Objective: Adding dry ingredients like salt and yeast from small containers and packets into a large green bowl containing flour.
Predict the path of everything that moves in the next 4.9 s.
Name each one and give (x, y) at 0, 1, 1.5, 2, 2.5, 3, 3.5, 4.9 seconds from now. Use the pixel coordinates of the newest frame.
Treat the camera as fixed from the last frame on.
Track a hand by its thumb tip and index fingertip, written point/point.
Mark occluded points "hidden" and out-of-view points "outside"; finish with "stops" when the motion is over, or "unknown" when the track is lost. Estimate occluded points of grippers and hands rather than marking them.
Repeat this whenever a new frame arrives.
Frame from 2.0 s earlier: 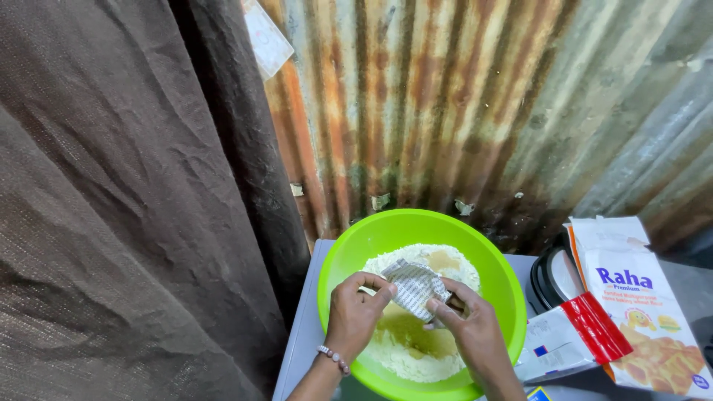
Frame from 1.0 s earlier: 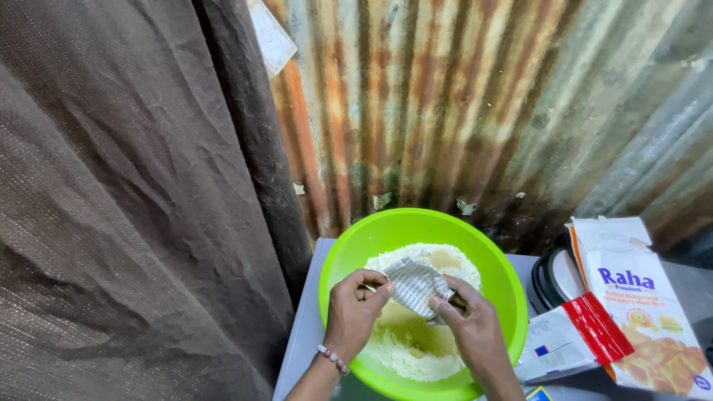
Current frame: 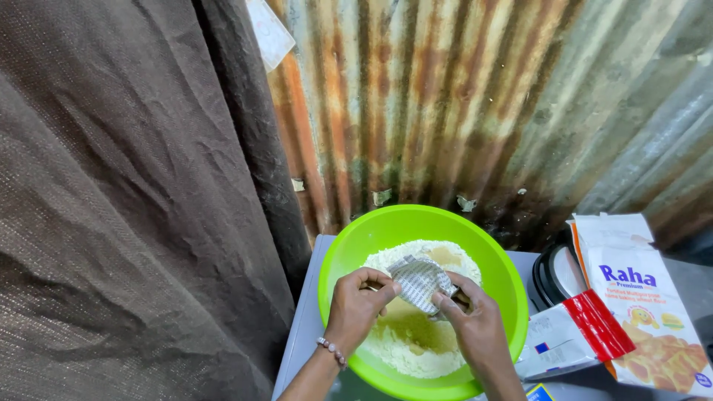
silver printed sachet: (421, 283) (424, 280) (425, 284) (428, 276) (423, 278) (429, 269) (452, 259) (465, 239)
left hand: (400, 284)/(393, 288) (403, 285)/(402, 279) (414, 308)/(404, 300) (413, 277)/(409, 289) (402, 254)/(422, 257) (425, 270)/(423, 265) (388, 298)/(389, 279) (388, 299)/(388, 292)
right hand: (435, 294)/(437, 274) (432, 294)/(433, 275) (437, 296)/(439, 277) (446, 292)/(445, 276) (440, 296)/(441, 279) (452, 292)/(450, 277) (472, 276)/(478, 266) (483, 248)/(486, 237)

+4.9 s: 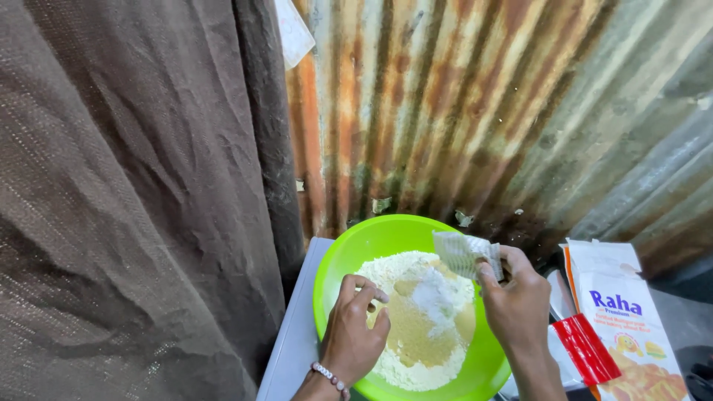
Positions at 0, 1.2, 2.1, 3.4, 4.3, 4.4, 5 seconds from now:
silver printed sachet: (467, 255) (460, 277) (480, 264) (418, 315) (416, 311) (413, 308) (411, 317)
left hand: (385, 309)/(385, 302) (385, 309)/(385, 304) (384, 309)/(385, 303) (399, 315)/(399, 316) (403, 319)/(391, 329) (396, 314)/(379, 324) (413, 327)/(388, 335)
right hand: (484, 265)/(487, 254) (471, 284)/(481, 275) (493, 287)/(504, 276) (413, 326)/(412, 307) (423, 320)/(421, 313) (406, 326)/(404, 307) (405, 327)/(409, 330)

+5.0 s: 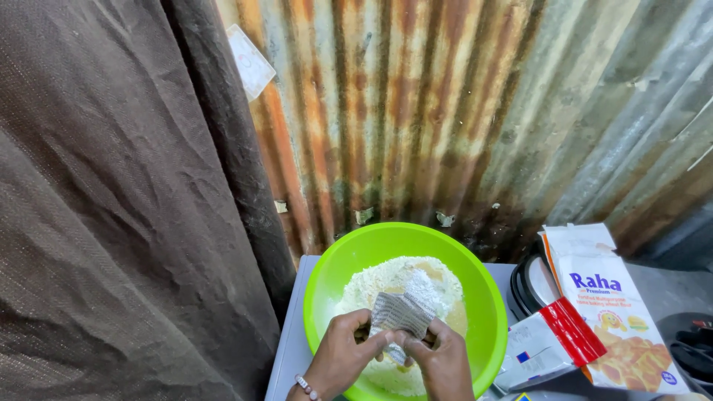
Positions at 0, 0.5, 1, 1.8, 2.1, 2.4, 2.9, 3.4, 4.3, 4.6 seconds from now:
silver printed sachet: (399, 322) (396, 330) (398, 338) (385, 327) (388, 337) (399, 342) (390, 322) (442, 281) (450, 272) (447, 282)
left hand: (401, 331)/(378, 342) (384, 315)/(366, 336) (386, 319)/(386, 324) (372, 316)/(357, 332) (374, 323)/(364, 336) (393, 339)/(373, 340) (377, 323)/(379, 330) (377, 316)/(374, 335) stops
right hand: (394, 332)/(399, 334) (399, 329)/(395, 314) (406, 335)/(403, 326) (388, 349)/(396, 326) (381, 356)/(379, 340) (400, 352)/(391, 340) (385, 344)/(381, 320) (451, 296)/(474, 274) (464, 280)/(471, 276) (463, 293)/(468, 286)

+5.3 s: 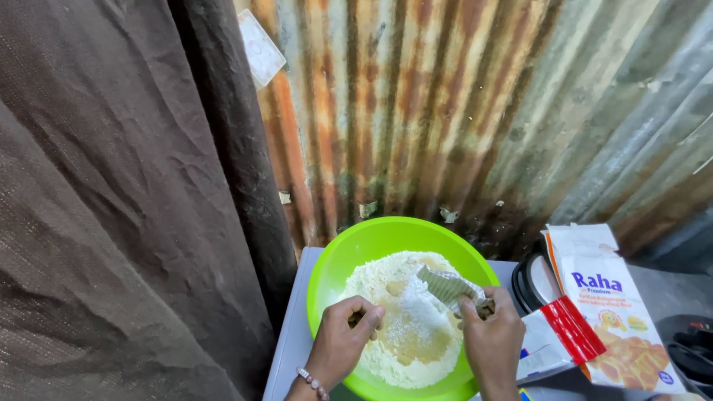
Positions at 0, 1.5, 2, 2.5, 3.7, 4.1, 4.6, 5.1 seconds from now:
silver printed sachet: (450, 288) (402, 319) (396, 320) (400, 316) (380, 345) (384, 347) (383, 339) (383, 337)
left hand: (383, 307)/(378, 330) (393, 329)/(381, 330) (380, 314)/(376, 316) (382, 321)/(376, 325) (384, 317)/(383, 313) (369, 320)/(382, 322) (380, 317)/(380, 315) (363, 313)/(379, 317)
right hand: (465, 299)/(474, 295) (423, 303)/(408, 291) (415, 306)/(397, 305) (426, 303)/(408, 293) (388, 324)/(390, 315) (396, 326)/(392, 325) (392, 320)/(394, 309) (398, 324)/(390, 315)

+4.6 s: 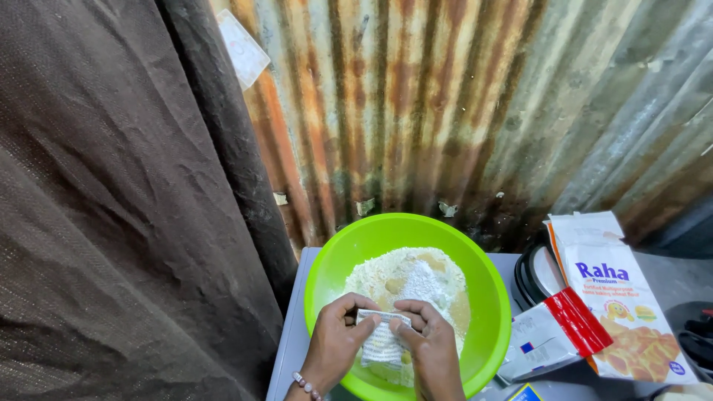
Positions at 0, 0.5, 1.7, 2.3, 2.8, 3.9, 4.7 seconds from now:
silver printed sachet: (382, 338) (383, 335) (381, 332) (383, 322) (380, 321) (560, 389) outside
small blue and yellow box: (526, 394) (526, 394) (526, 394) (526, 394) (526, 394) (526, 394) outside
left hand: (378, 316)/(378, 313) (361, 312)/(378, 316) (360, 312)/(379, 318) (378, 311)/(382, 318) (372, 305)/(382, 303) outside/(516, 351) outside/(537, 374)
right hand: (391, 318)/(393, 306) (397, 322)/(389, 313) (394, 312)/(385, 310) (394, 316)/(390, 306) (386, 322)/(375, 299) (580, 399)/(572, 374) outside

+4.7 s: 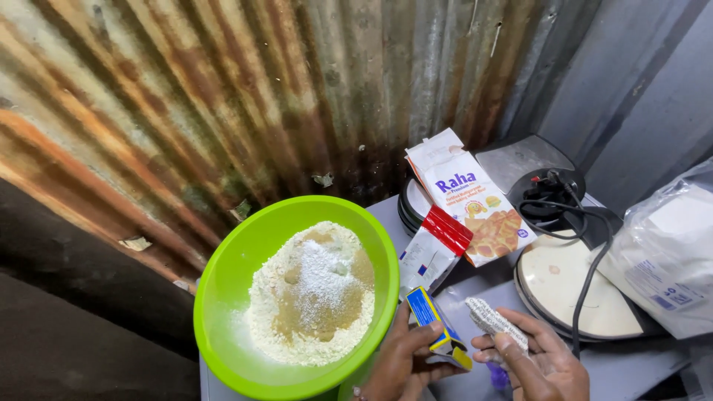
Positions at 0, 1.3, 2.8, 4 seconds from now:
silver printed sachet: (496, 325) (475, 350) outside hidden
small blue and yellow box: (436, 326) (440, 317) outside outside
left hand: (444, 324)/(430, 293) (439, 316)/(435, 302) (466, 391)/(482, 384) outside
right hand: (498, 336)/(498, 313) (465, 354)/(475, 338) outside outside

